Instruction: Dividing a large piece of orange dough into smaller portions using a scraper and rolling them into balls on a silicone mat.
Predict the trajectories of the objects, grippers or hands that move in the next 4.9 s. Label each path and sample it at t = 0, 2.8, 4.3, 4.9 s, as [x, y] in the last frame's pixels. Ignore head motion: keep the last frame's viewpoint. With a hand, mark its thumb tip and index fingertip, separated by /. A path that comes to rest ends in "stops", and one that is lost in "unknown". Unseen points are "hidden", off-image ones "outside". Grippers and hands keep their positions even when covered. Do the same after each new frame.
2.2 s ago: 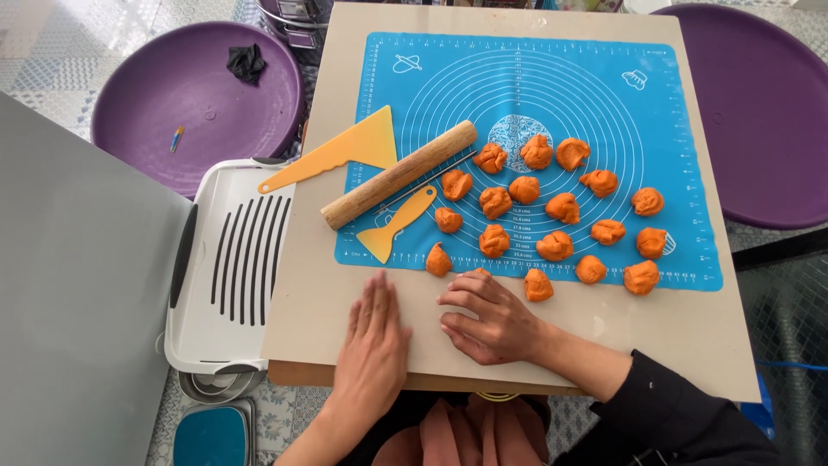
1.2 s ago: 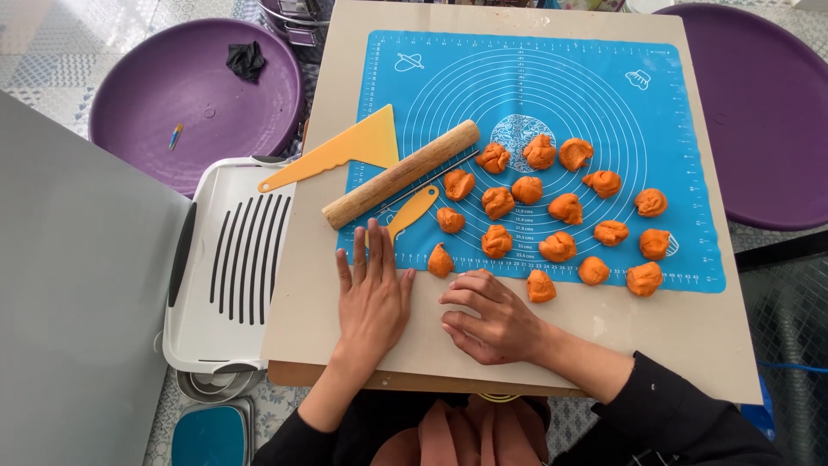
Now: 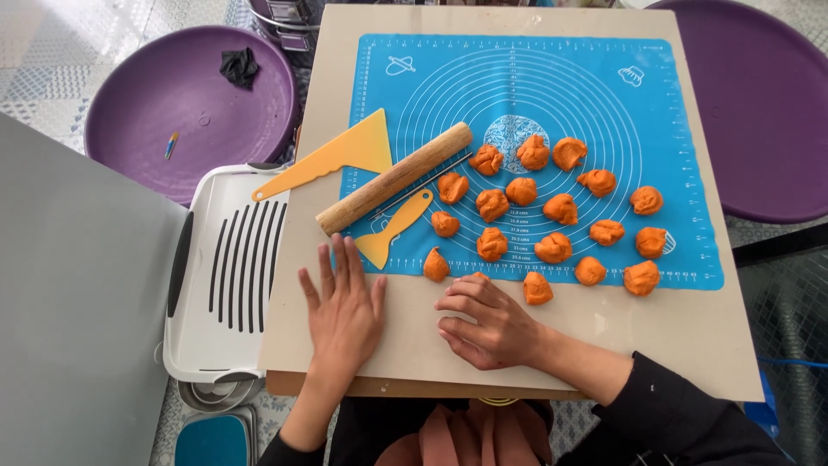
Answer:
left hand: [383, 281]/[347, 240] [398, 314]/[374, 270] [434, 308]/[423, 259] [413, 294]/[386, 249]
right hand: [440, 331]/[443, 326] [503, 458]/outside [439, 325]/[424, 322] [443, 299]/[429, 294]

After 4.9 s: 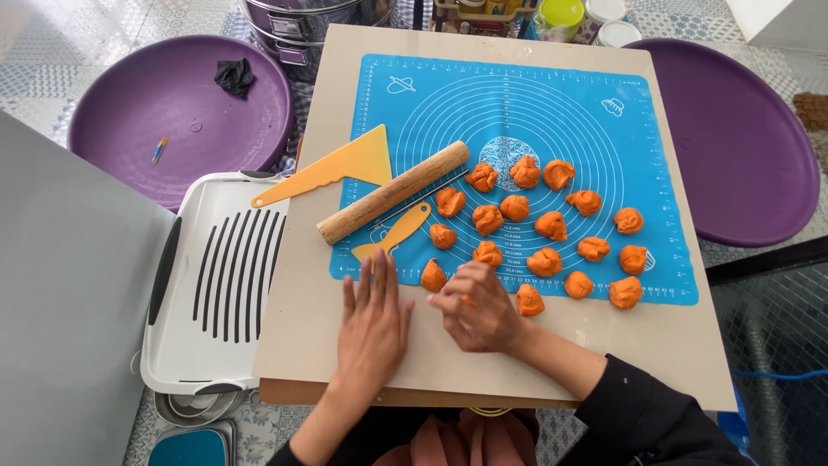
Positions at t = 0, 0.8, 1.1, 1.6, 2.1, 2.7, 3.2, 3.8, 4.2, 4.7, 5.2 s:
wooden rolling pin: [393, 193] [387, 196] [363, 189] [354, 179] [371, 185] [366, 172] stops
small yellow scraper: [392, 237] [392, 237] [392, 237] [392, 237] [358, 243] [327, 215] [345, 209] stops
large yellow scraper: [344, 163] [344, 163] [344, 163] [326, 162] [330, 156] stops
thin metal blade: [437, 188] hidden hidden hidden [411, 162] [415, 168] stops
left hand: [413, 302]/[391, 257] [381, 313]/[352, 273] [377, 312]/[349, 274] [377, 314]/[348, 275] [377, 312]/[350, 274] [378, 313]/[352, 273] [384, 323]/[371, 285] [380, 317]/[356, 271] [407, 309]/[392, 264] [395, 282]/[375, 243] [369, 306]/[333, 263]
right hand: [445, 307]/[432, 301] [418, 195]/[395, 190] [379, 181]/[365, 178] [390, 181]/[361, 169] [373, 225]/[366, 225] [356, 209]/[352, 210] [444, 294]/[438, 288] [447, 303]/[445, 299] [441, 315]/[439, 312] stops

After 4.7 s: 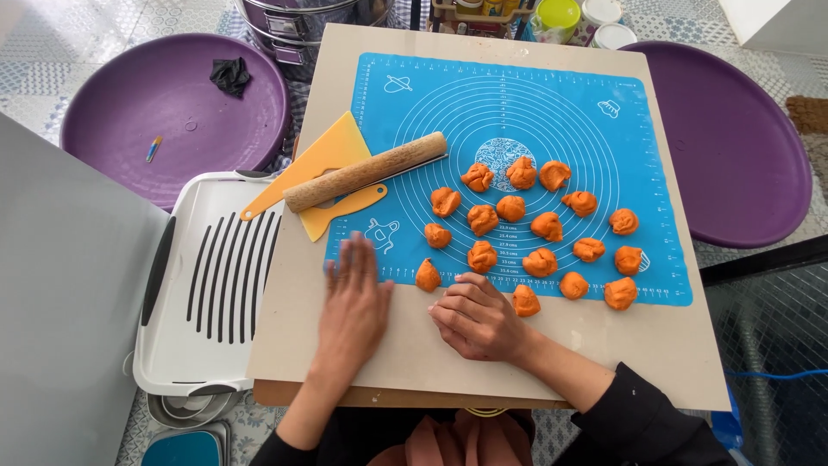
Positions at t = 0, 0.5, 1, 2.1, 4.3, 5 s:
smooth orange dough ball: hidden [348, 308] [366, 338] hidden [376, 327] hidden
left hand: [390, 282]/[369, 243] [363, 306]/[327, 263] [351, 358]/[359, 309] [412, 324]/[399, 283] [383, 335]/[368, 291] [342, 390]/[371, 327]

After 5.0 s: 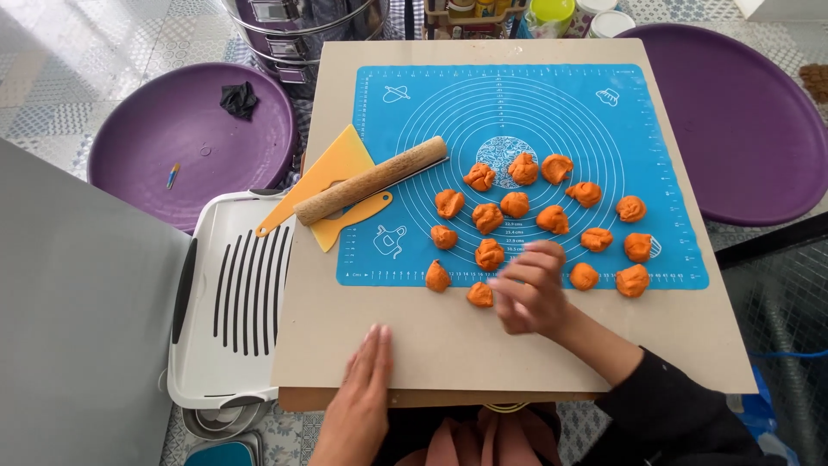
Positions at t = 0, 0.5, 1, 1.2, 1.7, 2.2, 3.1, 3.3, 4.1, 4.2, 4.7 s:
smooth orange dough ball: hidden hidden hidden hidden hidden hidden [386, 340] [370, 328] hidden hidden hidden
orange dough piece: [449, 203] [449, 203] [449, 203] [444, 202] [458, 270] hidden hidden [429, 344] stops
left hand: [362, 390]/[385, 328] [396, 345]/[402, 295] [401, 304]/[381, 269] [375, 354]/[382, 303] [385, 306]/[367, 270] [389, 297]/[365, 261] [377, 364]/[380, 320] [374, 339]/[366, 315] [409, 281]/[396, 244] [413, 300]/[396, 259] [398, 293]/[373, 257]
right hand: [503, 293]/[497, 287] [460, 262]/[452, 247] [470, 213]/[432, 188] [468, 224]/[432, 210] [428, 269]/[447, 269] [414, 378]/[453, 352] [418, 341]/[421, 337] stops

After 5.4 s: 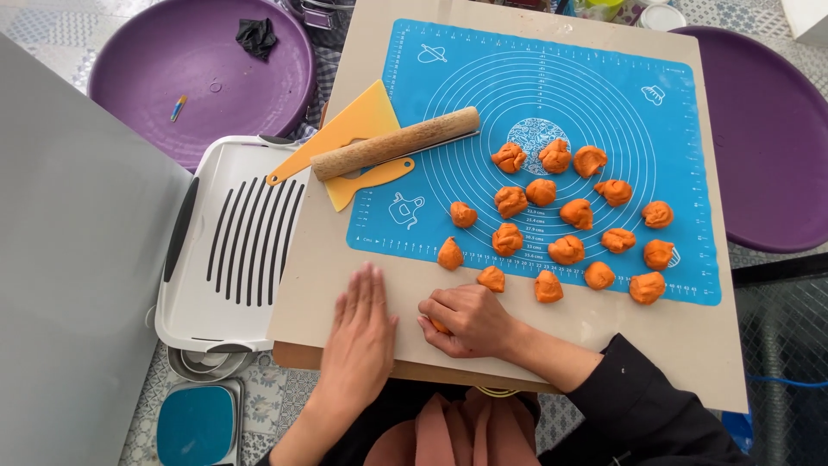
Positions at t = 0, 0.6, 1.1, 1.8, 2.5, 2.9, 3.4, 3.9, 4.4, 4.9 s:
left hand: [393, 315]/[379, 270] [393, 317]/[373, 272] [408, 296]/[389, 257] [389, 332]/[366, 285] [373, 299]/[348, 264] [408, 283]/[383, 244] [411, 277]/[384, 235] [405, 277]/[378, 236] [408, 272]/[382, 233] [370, 276]/[335, 238]
right hand: [420, 317]/[426, 314] [421, 322]/[428, 319] [420, 322]/[428, 319] [419, 319]/[425, 316] [414, 324]/[418, 310] [425, 331]/[423, 307] [437, 323]/[430, 297] [473, 278]/[471, 271] [624, 182]/[612, 163] [591, 187]/[584, 174]

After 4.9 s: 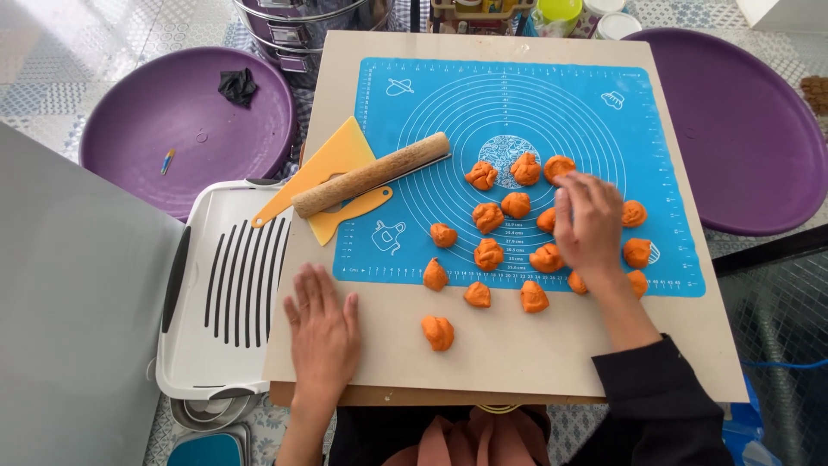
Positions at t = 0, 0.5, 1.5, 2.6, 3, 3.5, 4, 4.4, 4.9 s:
smooth orange dough ball: hidden [352, 330] hidden [367, 328] [376, 346] hidden hidden hidden hidden
left hand: [359, 302]/[321, 268] [366, 327]/[336, 286] [399, 345]/[395, 298] [355, 342]/[353, 306] [391, 358]/[369, 335] [374, 289]/[341, 250] [411, 324]/[397, 277] [402, 283]/[379, 244] [370, 288]/[332, 254]
right hand: [560, 193]/[553, 181] [501, 228]/[496, 201] stops

